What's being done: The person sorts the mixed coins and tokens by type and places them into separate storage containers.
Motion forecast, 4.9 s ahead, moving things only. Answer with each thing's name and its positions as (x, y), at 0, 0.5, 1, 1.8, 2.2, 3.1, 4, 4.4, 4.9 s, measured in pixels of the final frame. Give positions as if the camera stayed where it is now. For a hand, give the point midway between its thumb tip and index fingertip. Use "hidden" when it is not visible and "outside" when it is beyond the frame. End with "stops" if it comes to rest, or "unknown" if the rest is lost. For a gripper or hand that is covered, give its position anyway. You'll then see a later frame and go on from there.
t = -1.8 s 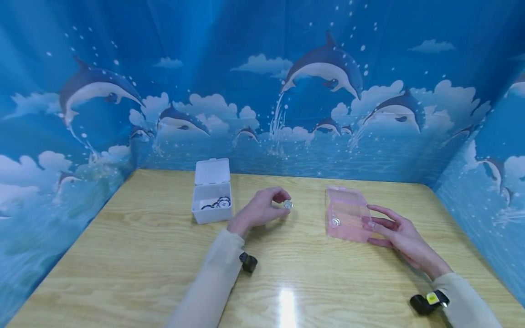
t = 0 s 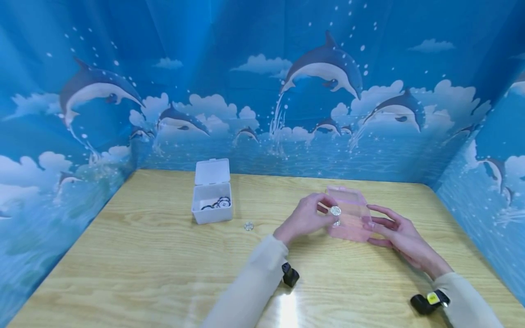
silver coin: (336, 210) (337, 212) (336, 231) stops
left hand: (338, 214) (340, 216) (338, 217) (335, 212) (328, 211) (305, 212) (281, 207) (272, 203) (262, 201)

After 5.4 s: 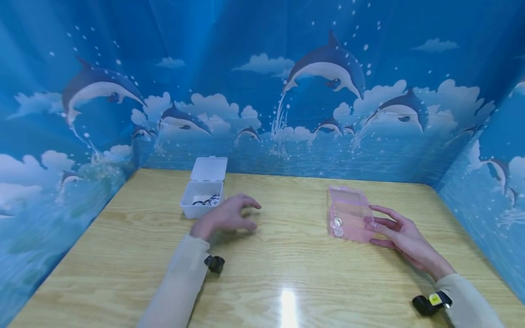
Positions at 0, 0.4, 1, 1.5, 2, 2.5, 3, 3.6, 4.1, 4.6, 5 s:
silver coin: (250, 226) (250, 226) (251, 226) (257, 225) (257, 226) (258, 224) (272, 214) (288, 214) (303, 215) (317, 215) (329, 214)
left hand: (258, 217) (252, 226) (251, 227) (258, 226) (259, 230) (260, 228) (273, 218) (290, 217) (306, 219) (320, 219) (332, 217)

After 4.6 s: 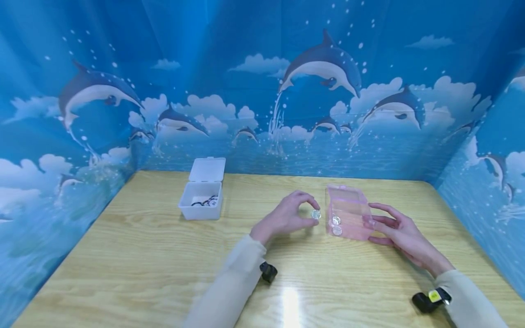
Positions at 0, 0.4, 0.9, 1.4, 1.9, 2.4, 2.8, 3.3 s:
silver coin: (315, 214) (327, 212) (336, 212) (336, 213) (345, 213) (352, 221) stops
left hand: (318, 217) (330, 216) (338, 216) (340, 217) (348, 216) (347, 216) (334, 209) (310, 211)

